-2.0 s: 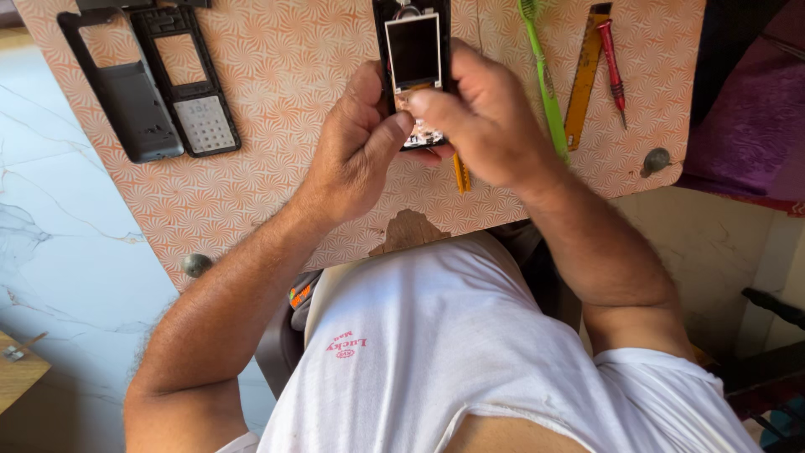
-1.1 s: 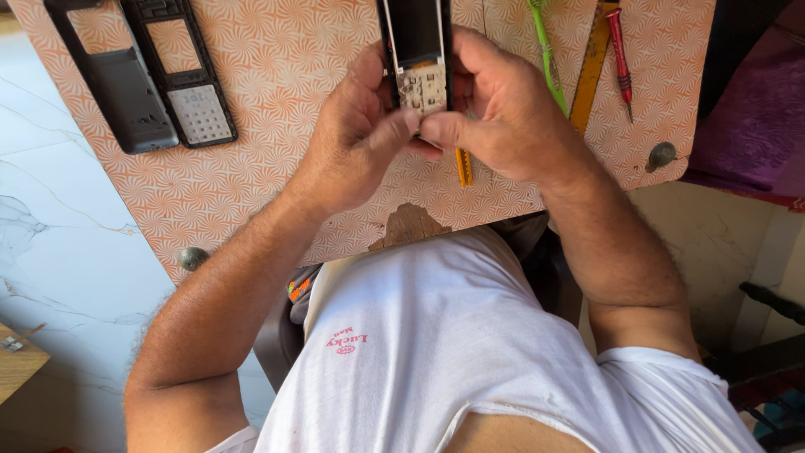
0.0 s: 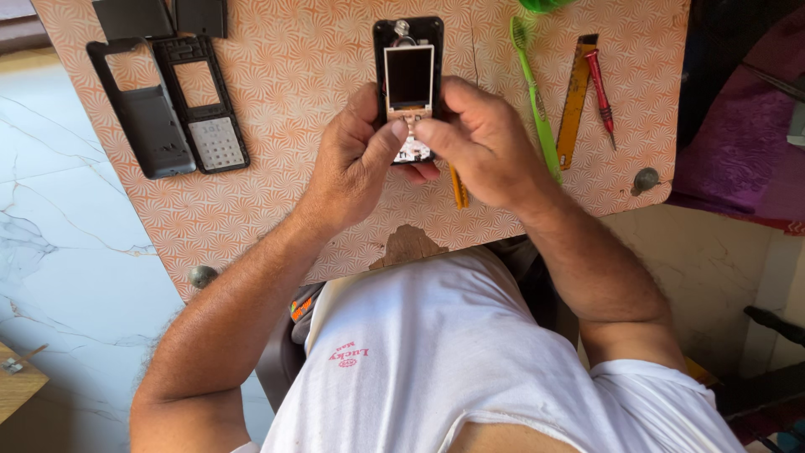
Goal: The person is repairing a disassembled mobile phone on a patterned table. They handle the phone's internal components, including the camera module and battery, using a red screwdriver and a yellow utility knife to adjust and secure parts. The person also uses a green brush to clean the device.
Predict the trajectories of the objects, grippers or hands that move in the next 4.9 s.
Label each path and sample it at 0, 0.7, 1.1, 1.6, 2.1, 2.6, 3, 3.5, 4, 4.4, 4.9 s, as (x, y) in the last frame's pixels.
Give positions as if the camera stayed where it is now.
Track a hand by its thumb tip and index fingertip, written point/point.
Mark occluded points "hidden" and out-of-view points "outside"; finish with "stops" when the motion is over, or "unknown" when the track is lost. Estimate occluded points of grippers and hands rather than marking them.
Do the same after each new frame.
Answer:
opened black mobile phone: (409, 92) (418, 109) (417, 105) (420, 109) (423, 106) (425, 107) (423, 109) (423, 108) (416, 94) (406, 89) (407, 89)
left hand: (400, 119)/(416, 110) (415, 106)/(430, 110) (408, 113)/(418, 122) (416, 115)/(426, 122) (413, 120)/(423, 123) (417, 125)/(421, 132) (416, 122)/(423, 129) (414, 120)/(421, 127) (404, 112)/(413, 123) (394, 123)/(412, 102) (390, 119)/(413, 109)
right hand: (419, 127)/(408, 116) (406, 98)/(415, 87) (409, 67)/(414, 83) (417, 60)/(411, 75) (432, 109)/(421, 81) (426, 64)/(418, 88) (420, 86)/(418, 89) (412, 87)/(412, 79) (419, 109)/(416, 85) (408, 121)/(407, 95) (408, 114)/(406, 105)

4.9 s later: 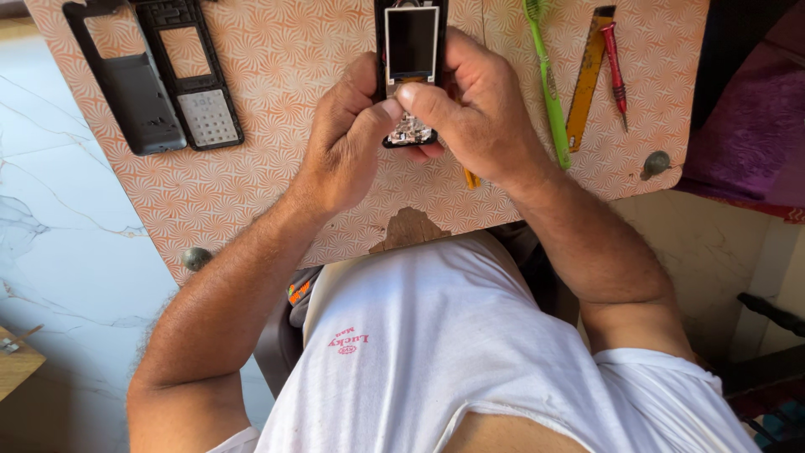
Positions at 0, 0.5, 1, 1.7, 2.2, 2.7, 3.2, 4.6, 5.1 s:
opened black mobile phone: (411, 65) (408, 68) (415, 66) (416, 61) (412, 59) (421, 64) (411, 56) (435, 90) (437, 93)
left hand: (392, 97)/(417, 87) (390, 85)/(410, 83) (408, 118)/(418, 69) (406, 132)/(426, 75) (401, 93)/(419, 76) (407, 91)/(428, 72) (375, 75)/(417, 69) (418, 105)/(446, 76) (428, 113)/(446, 78)
right hand: (412, 92)/(410, 83) (403, 121)/(404, 85) (420, 133)/(418, 99) (427, 82)/(422, 88) (416, 124)/(420, 88) (431, 88)/(454, 12) (436, 97)/(461, 86) (443, 47)/(460, 10) (446, 47)/(461, 20)

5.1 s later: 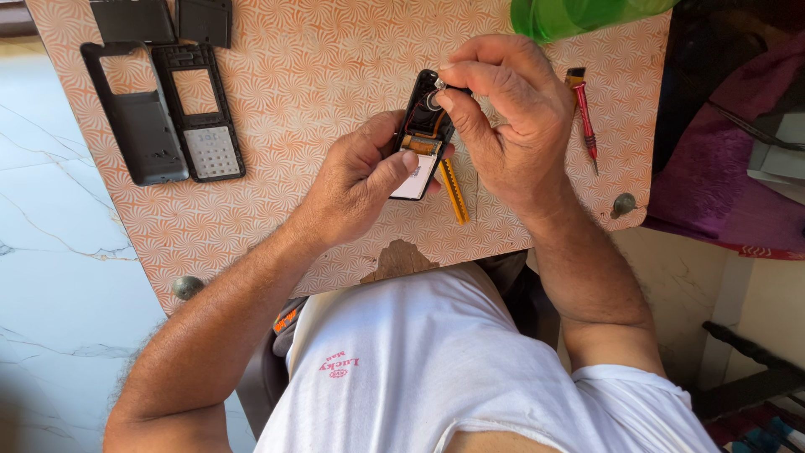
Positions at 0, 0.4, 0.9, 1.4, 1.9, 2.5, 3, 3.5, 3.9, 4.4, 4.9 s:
opened black mobile phone: (425, 135) (425, 136) (422, 140) (420, 142) (423, 145) (416, 144) (402, 168) (391, 183) (404, 184) (395, 191) (411, 165)
left hand: (417, 153)/(433, 121) (417, 157)/(429, 131) (413, 164)/(422, 125) (413, 168)/(416, 125) (413, 170)/(416, 126) (409, 163)/(424, 127) (373, 129)/(387, 119) (381, 134)/(388, 133) (385, 139)/(392, 135) (381, 147)/(385, 143) (399, 165)/(415, 139)
right hand: (434, 96)/(447, 75) (435, 97)/(445, 80) (430, 98)/(443, 88) (424, 98)/(436, 87) (435, 91)/(450, 79) (443, 105)/(446, 81) (431, 129)/(420, 107) (416, 143)/(405, 125) (406, 136)/(408, 129) (400, 139)/(409, 141) (429, 112)/(439, 116)

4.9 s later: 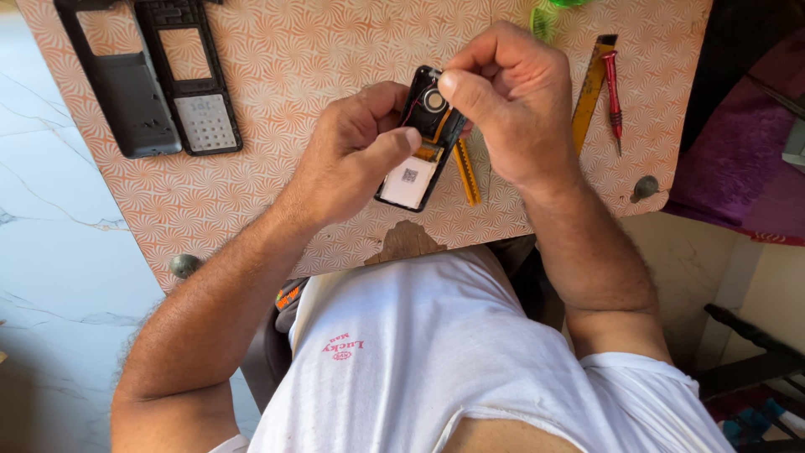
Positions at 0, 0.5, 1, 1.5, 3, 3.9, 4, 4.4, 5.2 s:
right hand: (447, 80)/(457, 85) (465, 85)/(451, 82) (460, 92)/(454, 82) (459, 91)/(454, 85) (436, 116)/(445, 95) (448, 114)/(457, 88) (447, 114)/(453, 89) (460, 104)/(474, 73) (457, 100)/(461, 79)

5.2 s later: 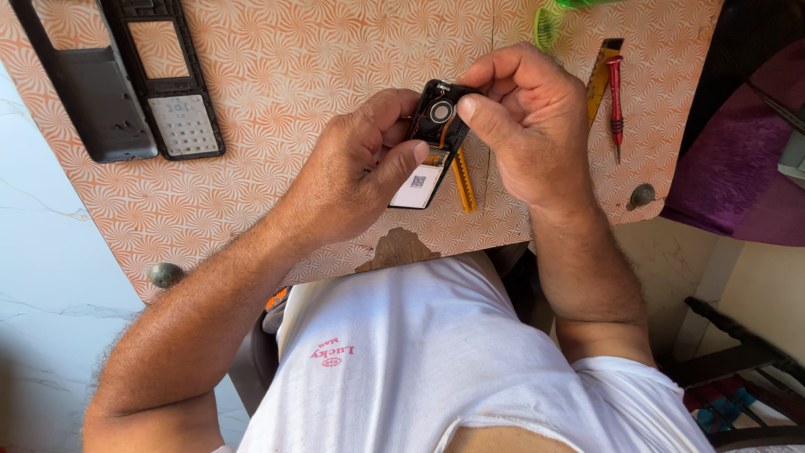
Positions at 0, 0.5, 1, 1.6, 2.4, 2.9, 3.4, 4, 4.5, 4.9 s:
opened black mobile phone: (431, 143) (434, 142) (437, 144) (435, 144) (434, 149) (432, 145) (407, 114) (406, 94) (397, 100) (402, 108)
yellow utility knife: (459, 165) (459, 165) (459, 165) (459, 165) (459, 165) (459, 165) (459, 165) (459, 165) (459, 165) (491, 156)
left hand: (422, 146)/(426, 112) (422, 149)/(429, 114) (429, 146)/(436, 114) (423, 148)/(434, 113) (430, 153)/(433, 123) (423, 148)/(428, 108) (392, 126)/(400, 83) (401, 102)/(399, 62) (385, 112)/(395, 65) (390, 122)/(398, 69)
right hand: (465, 104)/(470, 82) (466, 98)/(471, 77) (461, 110)/(471, 84) (458, 110)/(469, 80) (459, 116)/(469, 88) (460, 130)/(491, 98) (592, 121)/(621, 113) (457, 162)/(484, 128) (537, 138)/(562, 98) (486, 162)/(495, 134)

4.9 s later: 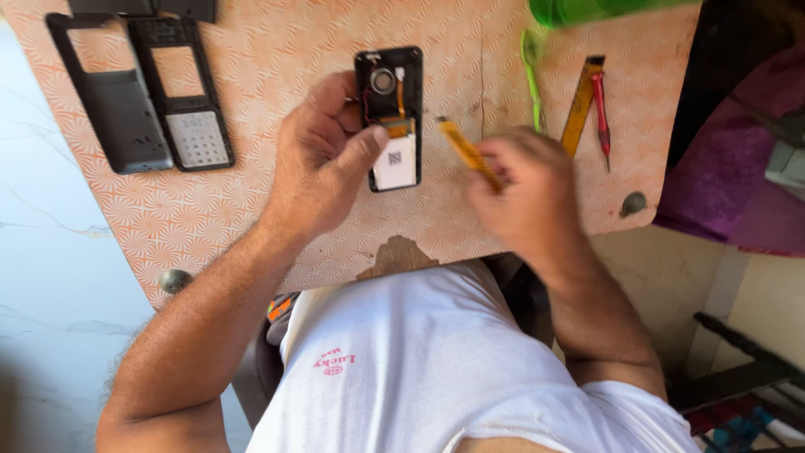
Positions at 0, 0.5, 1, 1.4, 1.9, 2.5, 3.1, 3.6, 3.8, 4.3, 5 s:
opened black mobile phone: (391, 120) (407, 134) (409, 135) (409, 134) (416, 140) (414, 139) (417, 144) (419, 155) (418, 151) (418, 150) (425, 161)
yellow utility knife: (475, 160) (496, 171) (460, 152) (455, 147) (479, 135) (481, 126) (493, 112) (504, 140) (540, 170) (461, 139) (461, 139)
left hand: (381, 133)/(386, 84) (392, 148)/(391, 93) (394, 150)/(395, 102) (395, 149)/(395, 98) (398, 155)/(403, 106) (399, 153)/(404, 109) (402, 157)/(411, 110) (404, 169)/(422, 118) (403, 165)/(419, 114) (401, 165)/(417, 113) (411, 172)/(426, 129)
right hand: (474, 168)/(481, 141) (501, 181)/(504, 148) (475, 150)/(486, 121) (462, 140)/(470, 116) (487, 140)/(483, 118) (492, 137)/(483, 113) (510, 116)/(488, 102) (511, 152)/(510, 124) (555, 184)/(559, 157) (520, 140)/(527, 123) (444, 131)/(446, 98)

